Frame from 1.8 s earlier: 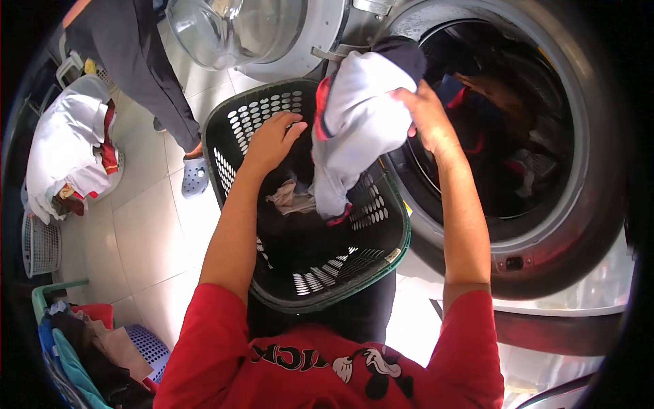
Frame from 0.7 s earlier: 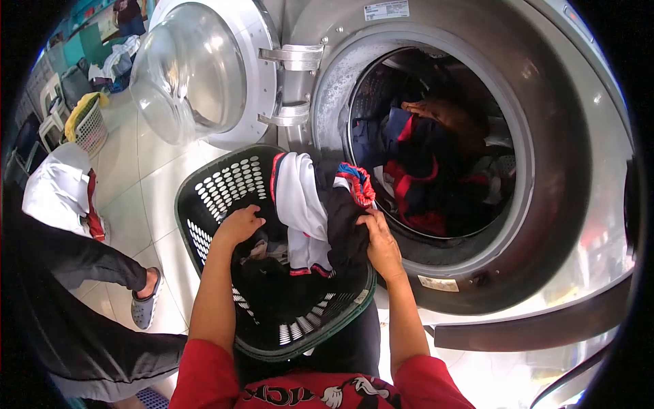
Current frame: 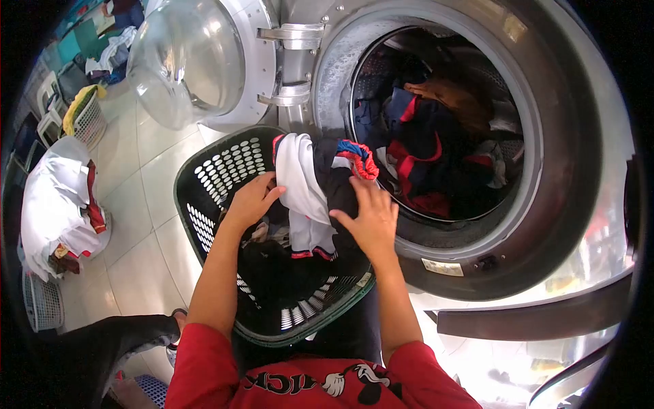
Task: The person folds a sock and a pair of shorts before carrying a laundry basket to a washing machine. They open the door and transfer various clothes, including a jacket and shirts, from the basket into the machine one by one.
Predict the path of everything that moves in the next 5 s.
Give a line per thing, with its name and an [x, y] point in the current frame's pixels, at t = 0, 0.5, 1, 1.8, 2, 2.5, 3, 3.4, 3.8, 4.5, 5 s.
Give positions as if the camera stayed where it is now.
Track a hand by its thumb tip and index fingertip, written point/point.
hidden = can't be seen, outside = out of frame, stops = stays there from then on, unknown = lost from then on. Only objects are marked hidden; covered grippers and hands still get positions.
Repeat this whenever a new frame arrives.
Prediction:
white garment with red trim: [305, 192] [321, 188] [322, 190] [460, 72] [479, 138] stops
dark navy garment: [340, 199] [412, 160] hidden hidden hidden hidden hidden hidden hidden hidden hidden
blue-grey shorts with white stripe: hidden hidden hidden hidden hidden hidden [262, 207] [252, 180] [263, 159] [236, 147] [298, 122]
light grey trousers: hidden hidden hidden [264, 229] [264, 229] [264, 229] [267, 229] [271, 214] [289, 190] [264, 82] [281, 275]
left hand: [282, 189]/[275, 178] [277, 186]/[275, 172] [270, 184]/[270, 172] [242, 171]/[244, 162] [241, 170]/[243, 161] [243, 171]/[244, 162] [250, 172]/[248, 164] [234, 164]/[249, 159] [247, 171]/[252, 158] [261, 196]/[253, 165] [218, 159]/[227, 152]
right hand: [344, 207]/[358, 186] [437, 148]/[429, 138] [421, 106]/[436, 94] [488, 90]/[491, 85] [345, 126]/[341, 123] [273, 233]/[287, 214] [264, 206]/[267, 198] [310, 152]/[309, 136] [335, 103]/[329, 90] unknown

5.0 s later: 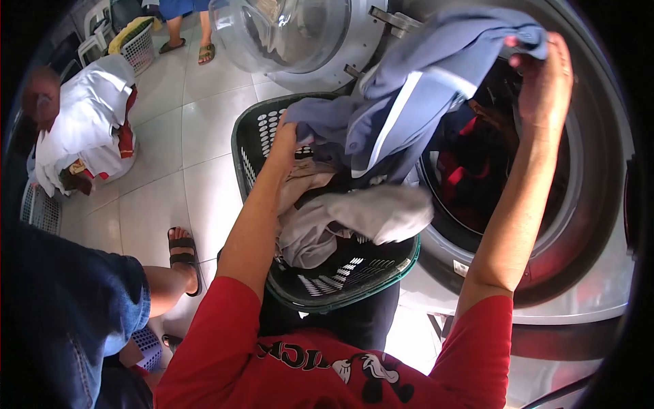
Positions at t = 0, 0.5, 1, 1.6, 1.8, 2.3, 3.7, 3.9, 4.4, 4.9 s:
blue-grey shorts with white stripe: [409, 102] [372, 136] [347, 177] [473, 116] [476, 118] [487, 122] stops
beige garment: [301, 184] [301, 184] [301, 184] [301, 184] [301, 184] [308, 183] [340, 152] [390, 86] [401, 166] [512, 108]
black garment: hidden hidden hidden [345, 205] [345, 205] [345, 205] [339, 189] [368, 140] [328, 228] [328, 228]
left hand: [297, 111]/[303, 108] [290, 109]/[328, 120] [304, 114]/[325, 126] [281, 117]/[290, 121] [287, 114]/[295, 117] [288, 117]/[295, 119] [330, 140]/[325, 132] [335, 137]/[320, 107] [328, 137]/[317, 106] [322, 128]/[310, 107]
right hand: [543, 40]/[530, 33] [445, 74]/[448, 78] [349, 180]/[355, 162] [537, 128]/[533, 118] [512, 105]/[517, 107] [337, 202]/[345, 187] [350, 138]/[344, 137] [409, 89]/[403, 73] [428, 100]/[410, 93] [541, 118]/[533, 107]

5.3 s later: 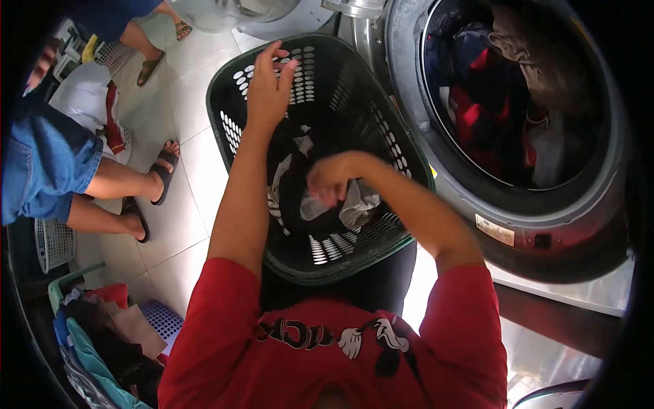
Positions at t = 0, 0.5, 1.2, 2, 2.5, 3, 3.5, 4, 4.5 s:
light grey trousers: [349, 204] [348, 207] [366, 72] [352, 91] [405, 95] [323, 79] [385, 98] [460, 66] [367, 66]
left hand: [295, 62]/[280, 45] [301, 65]/[292, 51] [361, 150]/[357, 119] [260, 73]/[268, 69] [333, 124]/[333, 82] [252, 68]/[272, 60] [360, 132]/[362, 61] [366, 169]/[371, 96] [249, 60]/[278, 40]
right hand: [324, 190]/[324, 187] [344, 195]/[346, 189] outside [313, 176]/[346, 93] [374, 107]/[395, 95] [386, 99]/[406, 77] [378, 107]/[382, 96] unknown

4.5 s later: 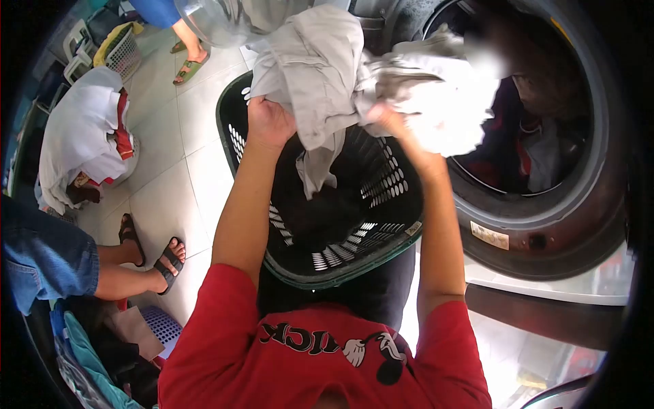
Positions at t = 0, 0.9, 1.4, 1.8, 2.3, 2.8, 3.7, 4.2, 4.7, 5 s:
light grey trousers: [368, 87] [497, 59] [467, 55] [450, 67] stops
white shirt: hidden [312, 176] [312, 176] [312, 176] [312, 176] [312, 176] [307, 172] [322, 112] [348, 28] [328, 80]
left hand: [264, 77]/[291, 60] [320, 98]/[319, 82] [320, 105]/[319, 91] [318, 104]/[315, 92] [308, 94]/[308, 86] [248, 73]/[249, 73] [271, 78]/[269, 76] [292, 86]/[287, 76] [309, 101]/[304, 84] [254, 78]/[271, 66]
right hand: [371, 114]/[385, 101] [517, 31]/[529, 35] [452, 64]/[455, 56] [468, 26]/[456, 35] [386, 47]/[378, 45] [314, 162]/[315, 135] [307, 174]/[304, 169] [338, 63]/[331, 63] outside [428, 28]/[426, 9]

